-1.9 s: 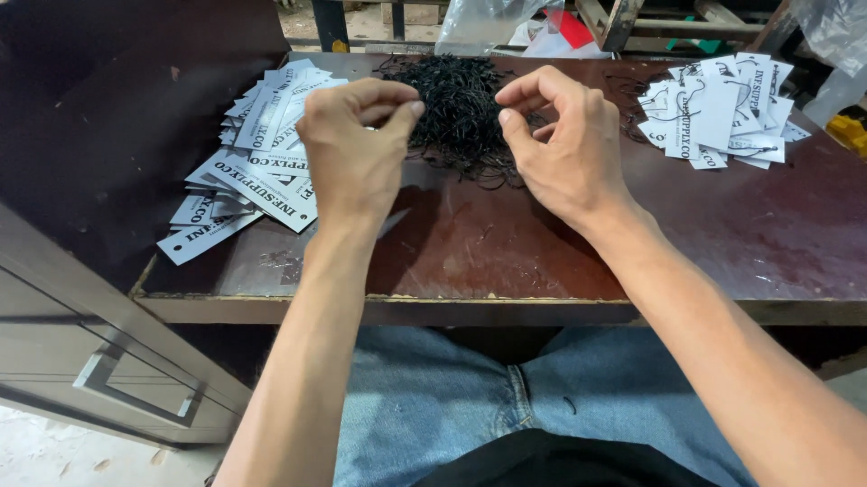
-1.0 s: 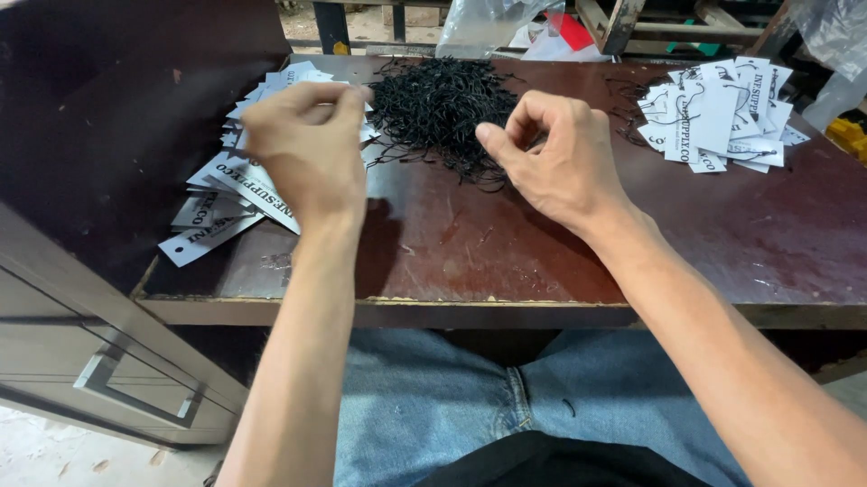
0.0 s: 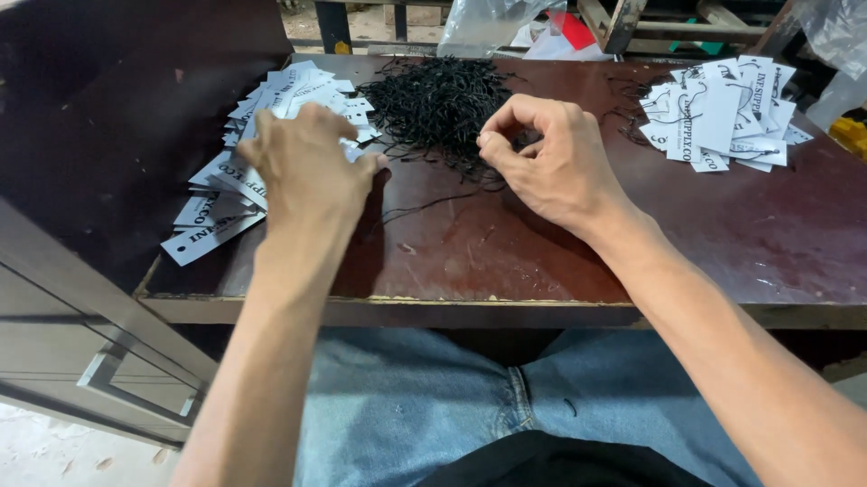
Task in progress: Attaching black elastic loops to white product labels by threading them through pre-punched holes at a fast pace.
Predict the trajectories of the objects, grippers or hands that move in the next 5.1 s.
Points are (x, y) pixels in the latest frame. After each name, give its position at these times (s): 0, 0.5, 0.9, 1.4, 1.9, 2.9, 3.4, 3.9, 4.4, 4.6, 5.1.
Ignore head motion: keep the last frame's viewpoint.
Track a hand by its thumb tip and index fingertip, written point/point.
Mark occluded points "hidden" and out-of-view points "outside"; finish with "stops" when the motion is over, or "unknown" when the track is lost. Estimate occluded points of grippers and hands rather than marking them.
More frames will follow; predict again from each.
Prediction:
white product label: hidden hidden hidden (351, 189) (414, 134) (473, 137) (480, 140) (482, 125) (484, 123) (487, 123) (477, 150)
black elastic loop: (454, 196) (447, 199) (446, 198) (449, 198) (456, 195) (502, 128) (505, 126) (501, 124) stops
left hand: (373, 156)/(350, 140) (348, 161)/(343, 126) (358, 139)/(341, 108) (345, 126)/(369, 124) (462, 79)/(449, 62) (520, 100)/(506, 100) (491, 124)/(496, 117) (479, 123)/(491, 123) (493, 125)/(500, 118) (490, 127)/(500, 134) (491, 79)/(457, 150)
right hand: (477, 136)/(478, 142) (480, 137)/(480, 151) (477, 138)/(480, 152) (478, 139)/(481, 150) (476, 137)/(469, 137) (500, 119)/(496, 131) (507, 117)/(503, 134) (508, 116)/(505, 132) (509, 116)/(504, 135) (509, 119)/(505, 135) (504, 115)/(500, 134)

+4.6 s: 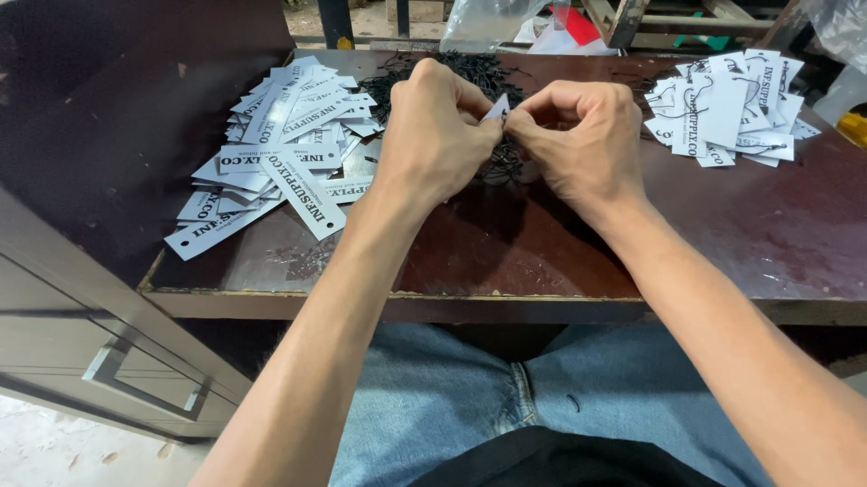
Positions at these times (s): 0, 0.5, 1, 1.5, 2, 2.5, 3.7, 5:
white product label: (490, 116) (480, 142) (466, 151) (465, 156) (463, 171) (460, 159) (444, 107) (695, 92)
black elastic loop: (504, 118) (499, 119) (506, 107) (501, 112) (489, 123) (503, 113) (447, 105) hidden
left hand: (493, 121)/(503, 128) (494, 73)/(460, 144) (503, 106)/(498, 99) (484, 111)/(494, 126) (485, 109)/(490, 117) (471, 137)/(465, 104) (445, 77)/(442, 64) (387, 136)/(401, 144)
right hand: (513, 113)/(508, 129) (507, 108)/(503, 128) (489, 105)/(491, 122) (503, 111)/(500, 95) (484, 124)/(486, 120) (514, 95)/(511, 93) (483, 124)/(489, 119) (655, 82)/(667, 88)

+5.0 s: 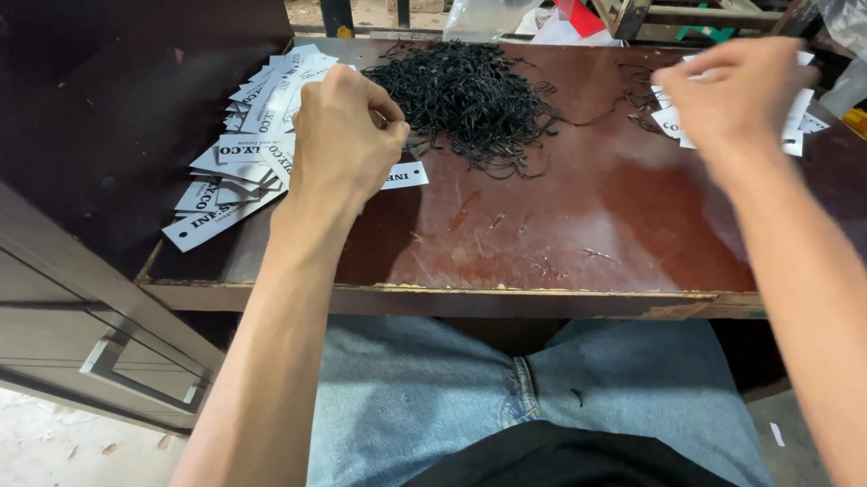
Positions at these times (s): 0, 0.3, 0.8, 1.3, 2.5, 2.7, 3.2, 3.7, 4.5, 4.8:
white product label: (390, 177) (390, 177) (390, 177) (390, 177) (390, 177) (390, 177) (390, 177) (390, 177) (367, 165) (380, 138)
black elastic loop: hidden hidden (492, 109) (482, 100) (392, 64) (389, 82) (454, 127) (459, 119) (457, 127) (454, 132)
left hand: (389, 126)/(403, 135) (419, 124)/(435, 139) (473, 130)/(509, 105) (467, 95)/(468, 102) (336, 30)/(338, 28) (355, 54)/(347, 51) (461, 120)/(462, 134) (419, 164)/(393, 140) (399, 179)/(376, 159) (409, 152)/(403, 128)
right hand: (662, 73)/(674, 80) (503, 130)/(515, 119) (490, 105)/(492, 108) (499, 92)/(501, 103) (496, 116)/(497, 116) (504, 118)/(498, 116) (454, 145)/(445, 113) (461, 118)/(463, 116) (461, 130)/(463, 128) (458, 138)/(455, 132)

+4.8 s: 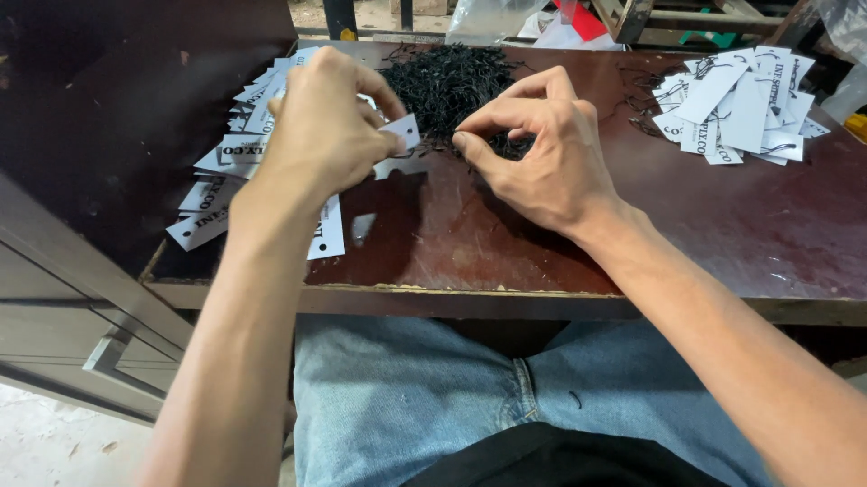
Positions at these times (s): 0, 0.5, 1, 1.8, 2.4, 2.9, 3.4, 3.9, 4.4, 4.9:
white product label: (382, 141) (452, 112) (449, 131) (449, 152) (449, 154) (447, 161) (446, 175) (469, 170) (414, 147) (380, 134)
black elastic loop: (455, 135) (473, 122) (473, 126) (482, 118) (487, 106) (485, 111) (479, 121) (489, 112) (466, 88) (447, 78)
left hand: (411, 155)/(405, 130) (460, 103)/(468, 91) (453, 125)/(472, 120) (464, 123)/(474, 153) (469, 103)/(478, 119) (458, 110)/(465, 137) (468, 104)/(469, 128) (468, 119)/(463, 104) (405, 99)/(398, 84) (369, 85)/(360, 72)
right hand: (459, 141)/(457, 135) (474, 133)/(469, 131) (473, 125)/(473, 131) (483, 119)/(480, 125) (473, 111)/(474, 112) (488, 108)/(480, 84) (477, 122)/(472, 126) (497, 88)/(498, 96) (505, 81)/(505, 90) (515, 75)/(514, 84)

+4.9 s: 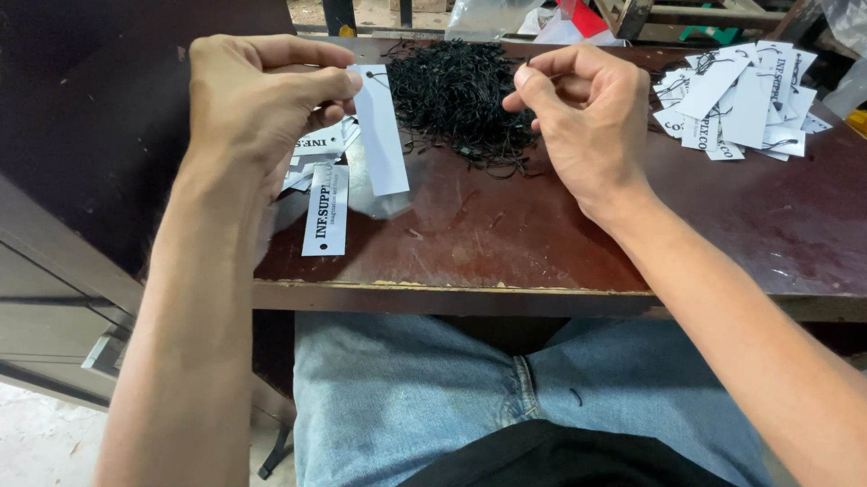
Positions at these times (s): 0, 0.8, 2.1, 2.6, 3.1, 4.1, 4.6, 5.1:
white product label: (379, 130) (416, 137) (765, 72) stops
black elastic loop: (447, 73) (422, 89) (782, 66) stops
black elastic loop: hidden hidden hidden hidden (461, 132) (470, 118) (474, 117) (450, 122)
left hand: (368, 82)/(359, 68) (402, 88)/(392, 75) (413, 86)/(414, 97) (410, 93)/(407, 123) (445, 117)/(446, 139) (461, 117)/(469, 107) (473, 113)/(477, 134) (435, 95)/(444, 115)
right hand: (515, 71)/(514, 81) (533, 93)/(532, 82) (760, 89)/(791, 80) (500, 135)/(499, 132) (472, 126)/(467, 138) (452, 117)/(477, 110) (464, 120)/(476, 111) (454, 129)/(471, 115)

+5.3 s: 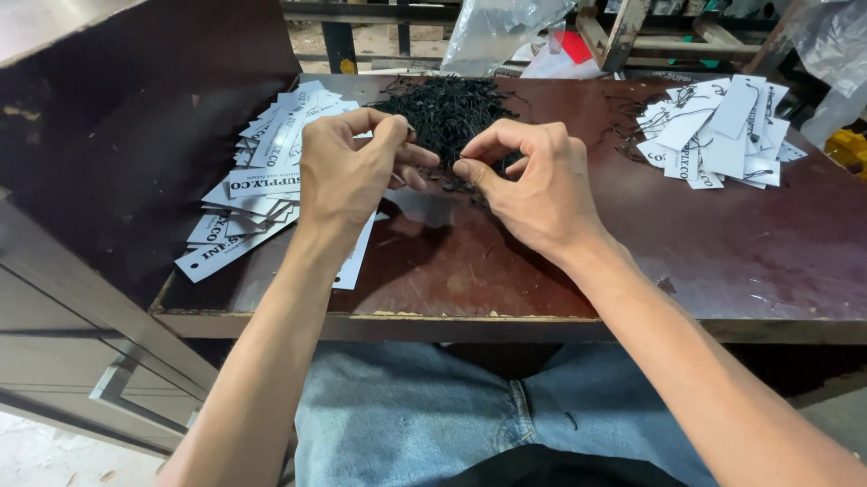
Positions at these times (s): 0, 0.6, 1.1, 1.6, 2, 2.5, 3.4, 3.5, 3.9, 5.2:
white product label: (354, 252) (354, 252) (354, 252) (343, 261) (337, 267) (370, 245) (434, 202) (434, 199) (437, 171) (441, 185)
black elastic loop: (436, 153) (451, 135) (470, 96) (523, 134) (507, 161) (478, 187) (463, 185) (461, 180) (467, 183) (469, 166)
left hand: (407, 128)/(423, 141) (387, 124)/(406, 149) (416, 100)/(413, 136) (398, 199)/(391, 244) (385, 241)/(346, 221) (370, 204)/(374, 249) (448, 152)/(456, 156) (442, 156)/(456, 153) (432, 148)/(353, 85) (468, 170)/(458, 152)
right hand: (454, 163)/(463, 158) (511, 119)/(515, 120) (529, 83)/(540, 75) (570, 114)/(585, 102) (515, 161)/(511, 145) (478, 178)/(477, 170) (461, 169)/(462, 176) (459, 169)/(461, 176) (463, 174)/(465, 178) (461, 168)/(468, 168)

